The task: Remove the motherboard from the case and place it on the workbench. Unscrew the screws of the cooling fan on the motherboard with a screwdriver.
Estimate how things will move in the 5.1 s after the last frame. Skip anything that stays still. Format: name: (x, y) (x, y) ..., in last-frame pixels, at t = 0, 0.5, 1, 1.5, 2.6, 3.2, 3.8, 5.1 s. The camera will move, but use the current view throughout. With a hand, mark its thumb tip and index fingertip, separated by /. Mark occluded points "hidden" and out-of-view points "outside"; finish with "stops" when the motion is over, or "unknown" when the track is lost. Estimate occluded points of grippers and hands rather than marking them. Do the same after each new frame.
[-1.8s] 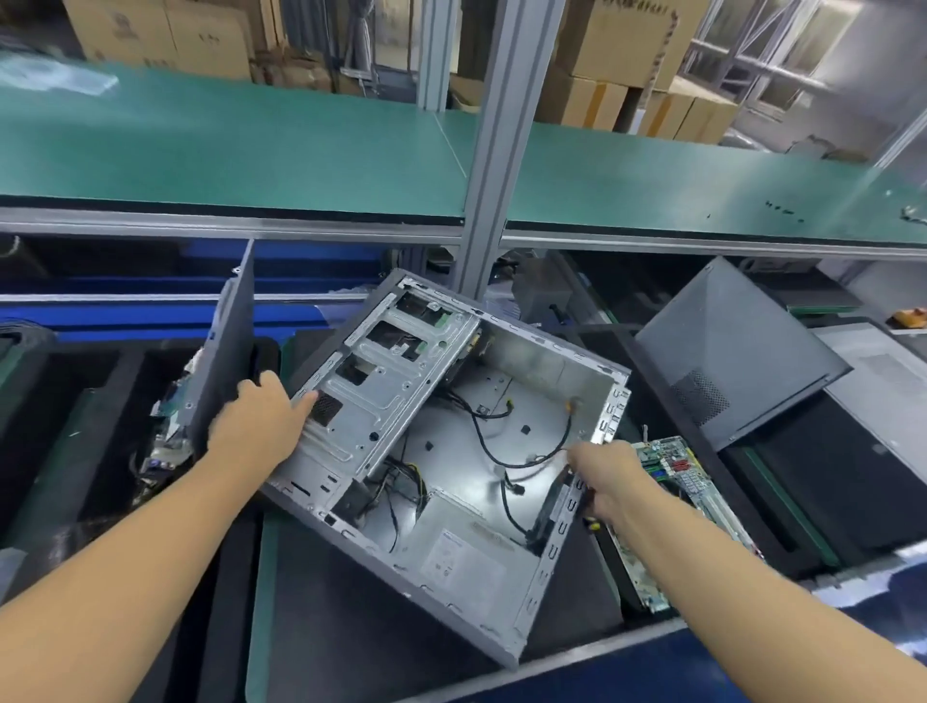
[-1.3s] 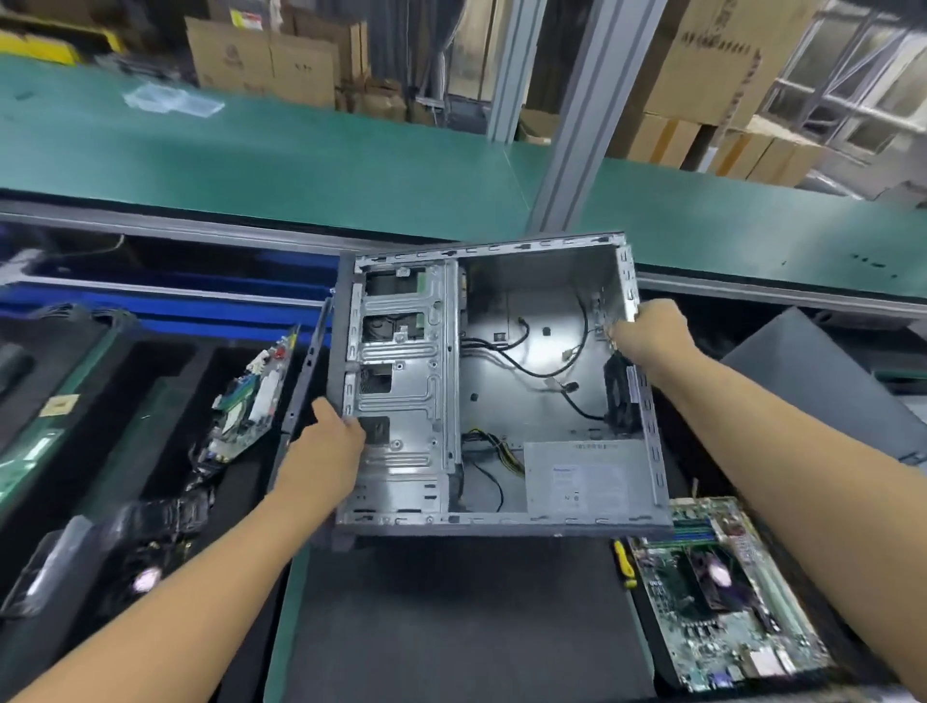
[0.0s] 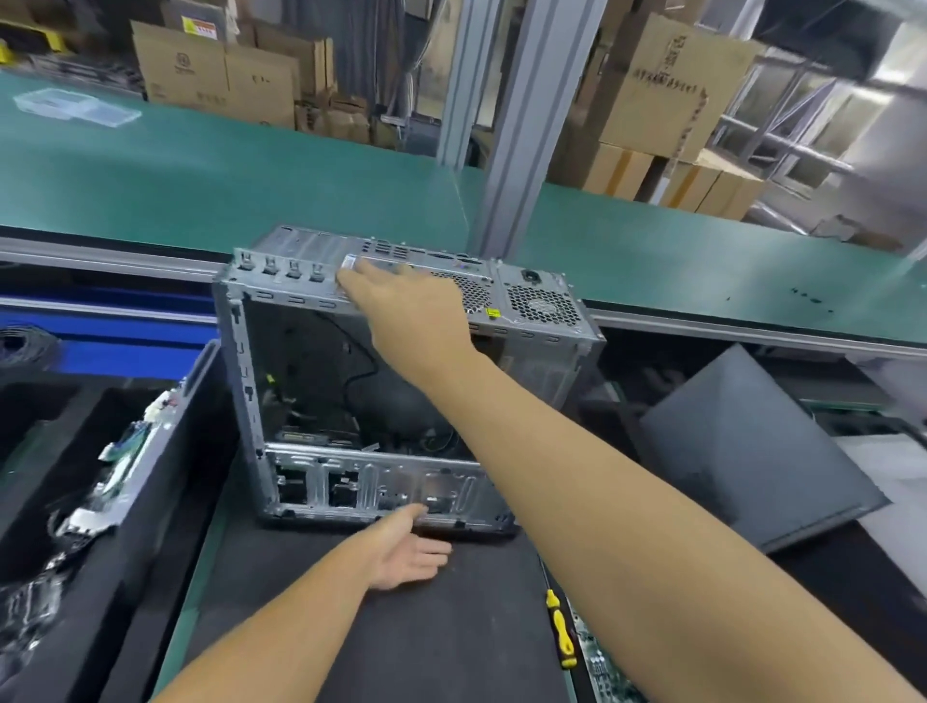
open gray metal computer case: (406, 384) (405, 403) (405, 395) (406, 365) (405, 356) stops
green motherboard with cooling fan: (616, 674) (616, 674) (616, 674) (616, 674) (702, 683) (699, 685) (509, 646) (370, 662)
left hand: (427, 515)/(428, 537) (288, 506)/(207, 512) (290, 494)/(264, 488) (296, 469)/(275, 473) (543, 607)/(560, 606) (480, 616)/(500, 616) (372, 575)/(377, 564) (300, 608)/(307, 606)
right hand: (392, 302)/(354, 275) (380, 366)/(350, 309) (498, 523)/(542, 499) (501, 467)/(508, 464) (634, 651)/(687, 612) (626, 654)/(684, 637) (491, 684)/(523, 581) (331, 634)/(396, 607)

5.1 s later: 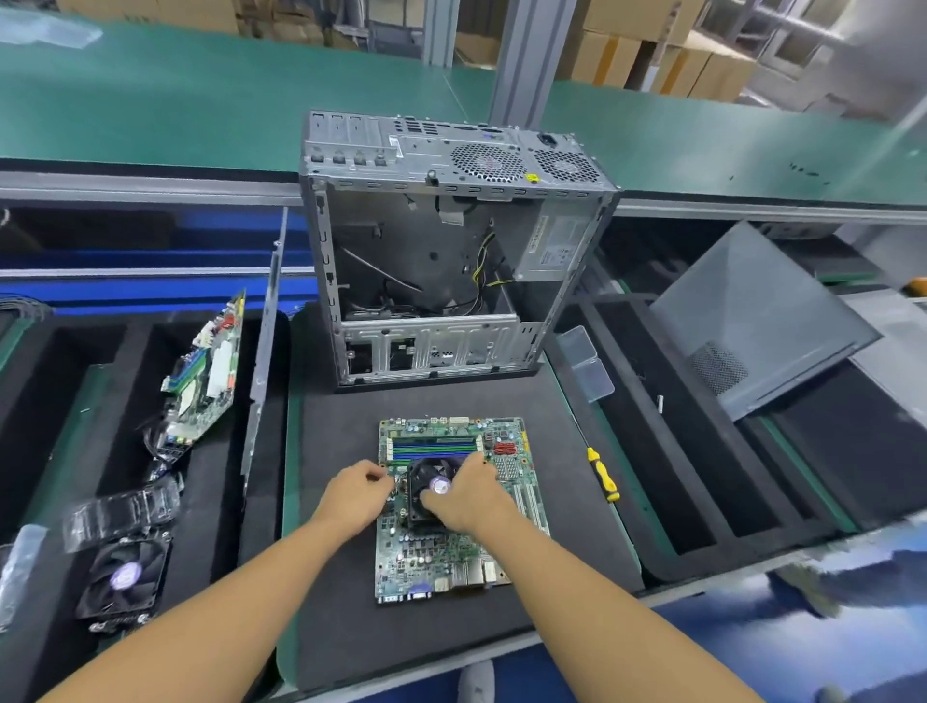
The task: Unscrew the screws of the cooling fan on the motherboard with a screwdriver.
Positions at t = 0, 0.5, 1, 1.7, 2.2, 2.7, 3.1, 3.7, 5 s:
green RAM stick: (433, 441) (433, 441) (433, 441) (433, 441) (433, 441) (433, 441) (433, 441) (422, 441) (598, 410)
left hand: (388, 476)/(391, 477) (392, 440)/(391, 445) (384, 446)/(389, 445) (378, 445)/(379, 464) (378, 447)/(383, 456) (382, 443)/(381, 457) (373, 450)/(380, 462) (379, 445)/(384, 445) (556, 420)/(567, 424)
right hand: (422, 488)/(468, 468) (502, 437)/(503, 460) (484, 434)/(483, 448) (473, 433)/(475, 436) (482, 435)/(482, 434) (487, 444)/(480, 453) (490, 444)/(487, 440) (437, 436)/(436, 434) (604, 415)/(604, 413)

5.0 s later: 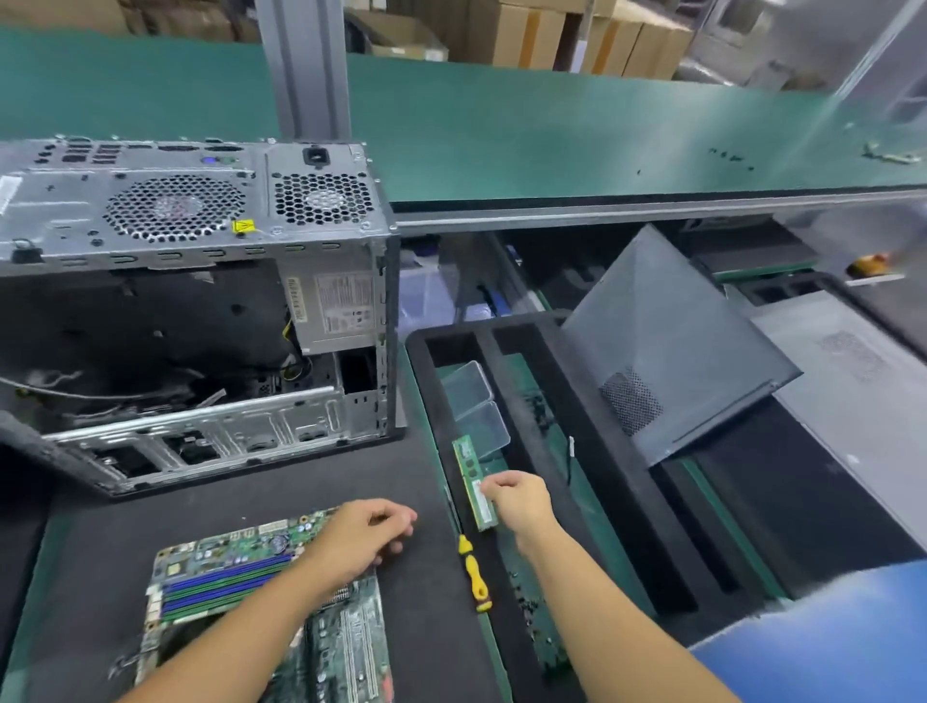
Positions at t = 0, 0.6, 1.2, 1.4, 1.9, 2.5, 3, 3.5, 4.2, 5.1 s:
green RAM stick: (474, 483) (455, 482) (439, 491) stops
yellow and black screwdriver: (472, 570) (472, 570) (472, 570) (472, 570) (472, 570) (444, 557) (416, 544) (241, 601) (247, 598) (234, 597)
left hand: (402, 517)/(415, 522) (354, 512)/(371, 517) (167, 612)/(177, 611) (151, 627)/(170, 626) (123, 657)/(158, 647) (168, 624)/(181, 626) outside/(262, 570) (255, 633)/(265, 573) (250, 625)/(270, 603) (250, 622)/(273, 604)
right hand: (482, 488)/(479, 489) (465, 482)/(475, 474) (281, 572)/(267, 580) (288, 568)/(269, 578) (285, 611)/(269, 616) (423, 563)/(451, 552) (411, 550)/(411, 544) (238, 567)/(249, 571) (243, 577)/(247, 579) (223, 575)/(236, 573)

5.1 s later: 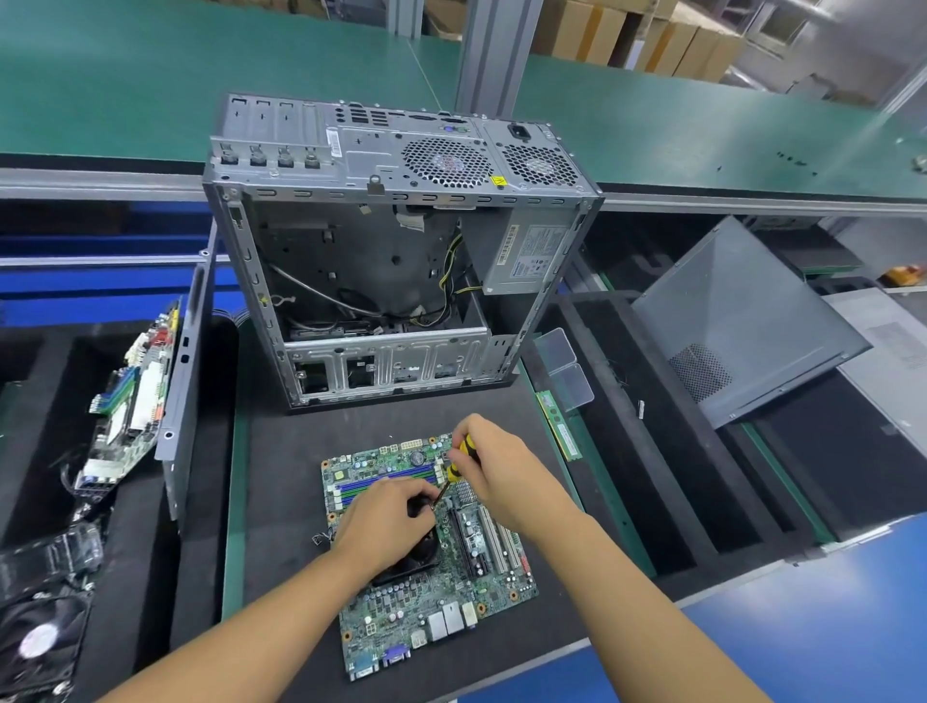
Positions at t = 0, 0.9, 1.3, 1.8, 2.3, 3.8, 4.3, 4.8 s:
yellow and black screwdriver: (456, 467) (444, 477) (438, 481) (440, 474) (435, 484) hidden hidden hidden
left hand: (429, 505)/(441, 495) (424, 499)/(432, 506) (434, 495)/(435, 508) (445, 494)/(431, 501) (464, 562)/(435, 491) (453, 480)/(459, 487) (455, 487)/(451, 486) (444, 478)/(450, 482)
right hand: (449, 450)/(457, 450) (415, 458)/(438, 448) (455, 450)/(452, 452) (427, 437)/(461, 433) (439, 453)/(448, 456) (438, 458)/(445, 456) (436, 464)/(434, 462) (428, 441)/(453, 453)

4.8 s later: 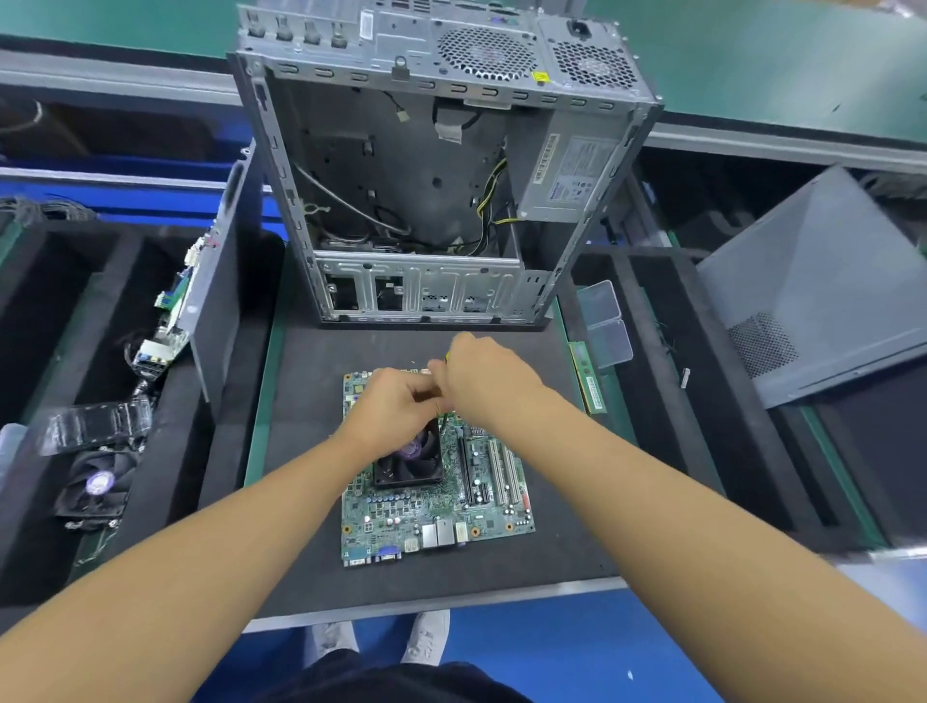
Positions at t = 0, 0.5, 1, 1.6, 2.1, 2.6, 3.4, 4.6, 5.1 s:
yellow and black screwdriver: hidden (446, 370) (517, 381) (593, 394) hidden hidden (505, 378) (453, 388) hidden
left hand: (451, 400)/(456, 404) (460, 398)/(456, 408) (543, 401)/(536, 427) (588, 399)/(611, 398) (554, 403)/(566, 395) (537, 402)/(543, 404) (501, 405)/(503, 417) (469, 398)/(478, 391) (454, 404)/(458, 428)
right hand: (437, 359)/(461, 373) (436, 386)/(451, 376) (552, 370)/(562, 370) (602, 389)/(599, 377) (555, 386)/(556, 367) (527, 377)/(546, 365) (482, 379)/(504, 371) (467, 386)/(465, 374) (434, 389)/(447, 375)

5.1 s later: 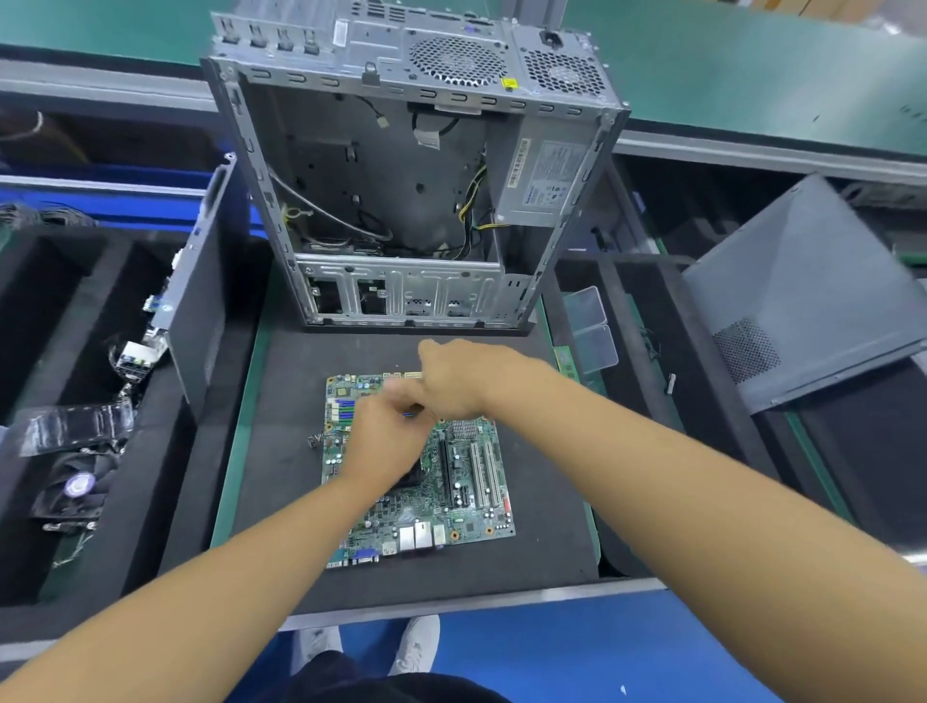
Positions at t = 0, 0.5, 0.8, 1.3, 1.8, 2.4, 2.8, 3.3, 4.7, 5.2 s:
yellow and black screwdriver: hidden hidden hidden (435, 388) (426, 393) (437, 393) (446, 392) (451, 432) (30, 459) outside
left hand: (433, 405)/(435, 428) (447, 407)/(443, 404) (433, 401)/(428, 424) (454, 407)/(450, 404) (442, 403)/(448, 400) (454, 396)/(452, 413) (448, 407)/(463, 406) (443, 430)/(459, 432) (56, 451)/(43, 461) (3, 487)/(48, 463)
right hand: (410, 389)/(425, 376) (437, 390)/(423, 386) (411, 386)/(412, 370) (445, 389)/(437, 387) (434, 381)/(435, 372) (451, 377)/(443, 369) (460, 388)/(452, 387) (451, 411)/(456, 406) (23, 436)/(52, 428) outside

